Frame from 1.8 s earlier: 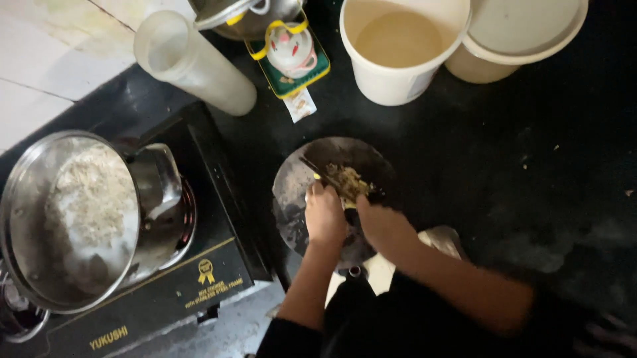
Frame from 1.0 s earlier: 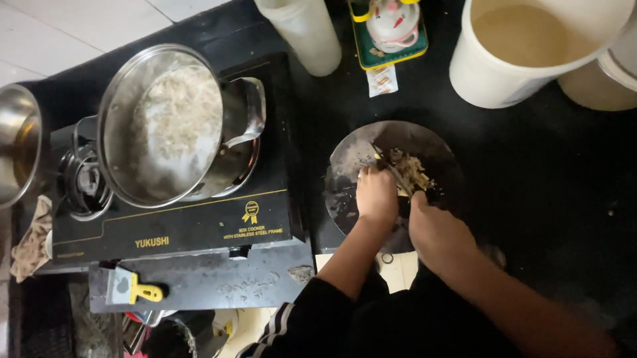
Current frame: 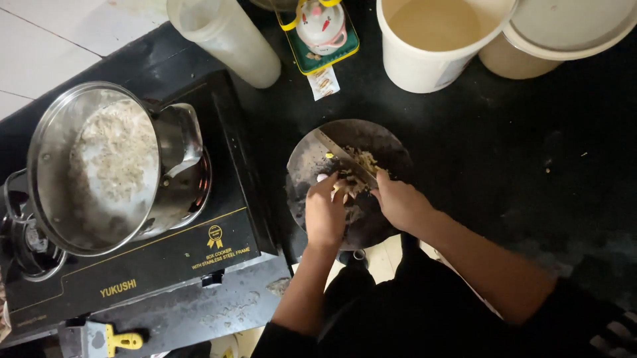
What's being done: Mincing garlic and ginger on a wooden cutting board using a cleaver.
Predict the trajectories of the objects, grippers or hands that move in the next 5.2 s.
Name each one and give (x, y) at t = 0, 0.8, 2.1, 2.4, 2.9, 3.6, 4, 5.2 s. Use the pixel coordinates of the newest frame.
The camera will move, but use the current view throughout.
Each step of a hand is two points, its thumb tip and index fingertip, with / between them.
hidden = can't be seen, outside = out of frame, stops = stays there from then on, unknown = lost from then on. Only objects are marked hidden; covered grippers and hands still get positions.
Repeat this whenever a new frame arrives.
steel cleaver: (346, 159) (359, 158) (344, 172) (345, 173) (352, 177) (341, 168) (346, 178) (345, 169)
left hand: (341, 190)/(336, 176) (350, 197)/(342, 192) (350, 194)/(350, 197) (346, 196)/(351, 201) (355, 202)/(351, 203) (344, 194)/(348, 198) (344, 197)/(348, 202) (335, 204)/(329, 199)
right hand: (373, 195)/(382, 182) (383, 200)/(393, 195) (387, 211)/(381, 201) (389, 208)/(380, 196) (391, 217)/(384, 207) (385, 208)/(375, 198) (385, 217)/(379, 207) (376, 201)/(377, 196)

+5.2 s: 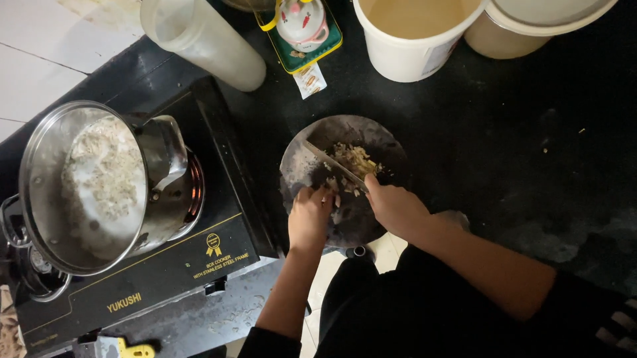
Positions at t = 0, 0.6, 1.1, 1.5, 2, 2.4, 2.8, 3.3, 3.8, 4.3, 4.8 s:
steel cleaver: (335, 165) (334, 164) (335, 165) (334, 161) (336, 176) (333, 173) (332, 173) (330, 176) (331, 175) (326, 173) (325, 173)
left hand: (330, 201)/(323, 196) (340, 207)/(330, 203) (334, 190)/(330, 189) (345, 192)/(332, 180) (337, 194)/(338, 197) (335, 193)/(341, 199) (335, 193)/(340, 200) (342, 204)/(339, 203) (339, 199)/(340, 203) stops
right hand: (369, 195)/(370, 190) (370, 197)/(369, 189) (370, 196)/(372, 189) (374, 204)/(370, 183) (384, 205)/(380, 202) (380, 208)/(367, 191) (375, 198)/(368, 192) (369, 201)/(366, 196) (372, 208)/(364, 198) (367, 203)/(363, 198) (366, 203)/(362, 201)

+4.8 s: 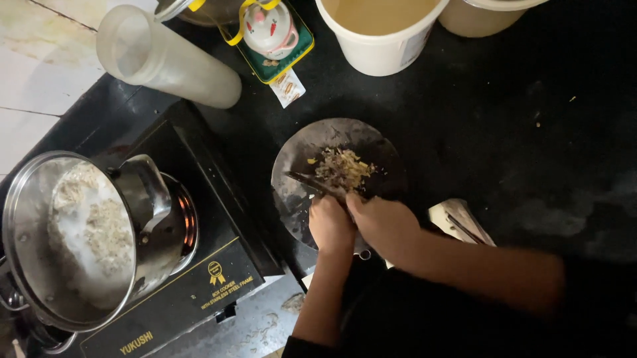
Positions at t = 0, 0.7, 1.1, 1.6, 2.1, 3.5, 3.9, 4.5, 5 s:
steel cleaver: (317, 185) (313, 182) (313, 180) (319, 187) (319, 191) (329, 181) (327, 166) (322, 159) (331, 173)
left hand: (337, 206)/(338, 213) (334, 207)/(336, 212) (335, 203)/(330, 207) (331, 207)/(330, 210) (332, 206)/(332, 211) (294, 132)/(292, 140) (284, 130)/(288, 141) (282, 130)/(289, 145) (292, 139)/(293, 142)
right hand: (363, 210)/(359, 208) (361, 206)/(356, 203) (362, 206)/(354, 200) (364, 216)/(365, 222) (365, 211)/(365, 218) (371, 173)/(369, 176) (362, 161)/(367, 166) (363, 155)/(364, 155) (380, 157)/(362, 162)

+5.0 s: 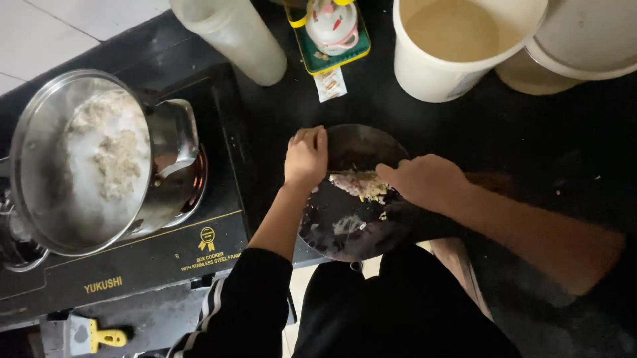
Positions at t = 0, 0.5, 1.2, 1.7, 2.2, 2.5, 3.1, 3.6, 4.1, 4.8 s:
steel cleaver: (353, 172) (350, 179) (345, 192) (352, 173) (360, 165) (372, 163) (386, 171) (371, 171) (360, 200) (379, 180)
pile of chopped garlic and ginger: (361, 185) (361, 185) (361, 185) (361, 185) (361, 185) (361, 185) (361, 185) (375, 186) (379, 183) (379, 183)
left hand: (326, 128)/(325, 131) (325, 132)/(322, 131) (311, 133)/(308, 127) (264, 278)/(266, 274) (191, 283)/(215, 283) (199, 281)/(200, 289) (312, 227)/(296, 222) (331, 236)/(317, 233) (355, 122)/(349, 115) (366, 114)/(360, 121)
right hand: (406, 171)/(386, 171) (384, 198)/(383, 196) (375, 218)/(376, 212) (395, 212)/(393, 200) (396, 209)/(397, 195) (411, 204)/(414, 199) (411, 208)/(411, 194) (407, 219)/(406, 203) (380, 226)/(387, 221) (411, 209)/(403, 210)

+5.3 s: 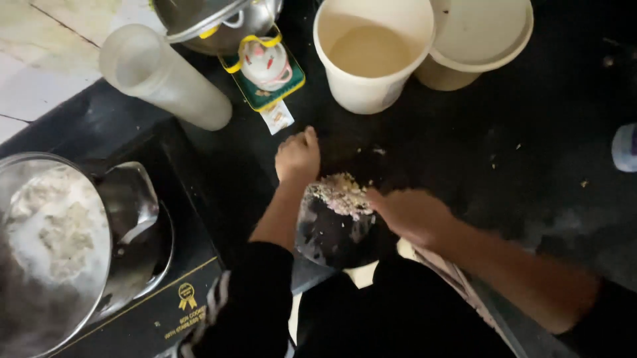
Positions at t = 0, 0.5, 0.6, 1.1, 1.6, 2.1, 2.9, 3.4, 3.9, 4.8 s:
steel cleaver: (343, 187) (346, 170) (347, 171) (363, 156) (362, 162) (347, 179) (339, 190) (334, 201) (347, 192) (346, 206)
left hand: (314, 123)/(312, 138) (312, 114)/(314, 135) (314, 113)/(315, 134) (325, 102)/(323, 124) (325, 115)/(322, 132) (320, 120)/(318, 137) (327, 121)/(320, 138) (321, 127)/(318, 138) (325, 127)/(316, 136) (307, 142)/(301, 143)
right hand: (391, 221)/(381, 203) (384, 184)/(392, 182) (383, 179)/(393, 181) (387, 155)/(409, 179) (395, 190)/(397, 183) (394, 211)/(383, 201) (362, 220)/(367, 222) (355, 231)/(358, 228) (377, 219)/(374, 214) (388, 229)/(381, 222)

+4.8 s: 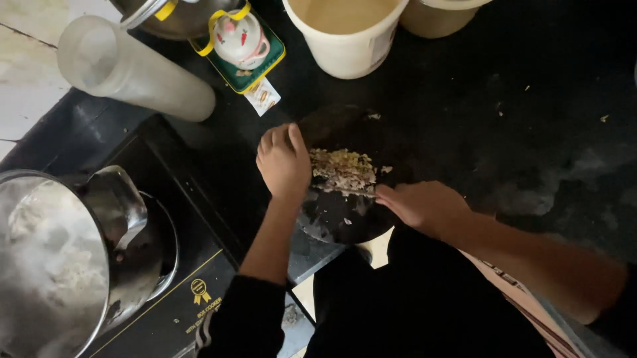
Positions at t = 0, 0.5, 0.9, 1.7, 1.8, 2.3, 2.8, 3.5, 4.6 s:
steel cleaver: (343, 188) (342, 179) (341, 177) (336, 166) (330, 159) (336, 161) (337, 179) (338, 173) (356, 187)
left hand: (291, 126)/(287, 128) (281, 136)/(281, 140) (279, 132)/(277, 135) (271, 133)/(275, 142) (266, 131)/(271, 141) (274, 132)/(278, 141) (279, 134)/(284, 140) (282, 129)/(283, 139) (398, 199)/(379, 163)
right hand: (390, 206)/(382, 199) (385, 185)/(385, 178) (383, 179)/(385, 172) (374, 158)/(367, 149) (367, 153)/(364, 143) (379, 162)/(376, 153) (383, 187)/(387, 187) (383, 177)/(372, 171) (399, 204)/(414, 185)

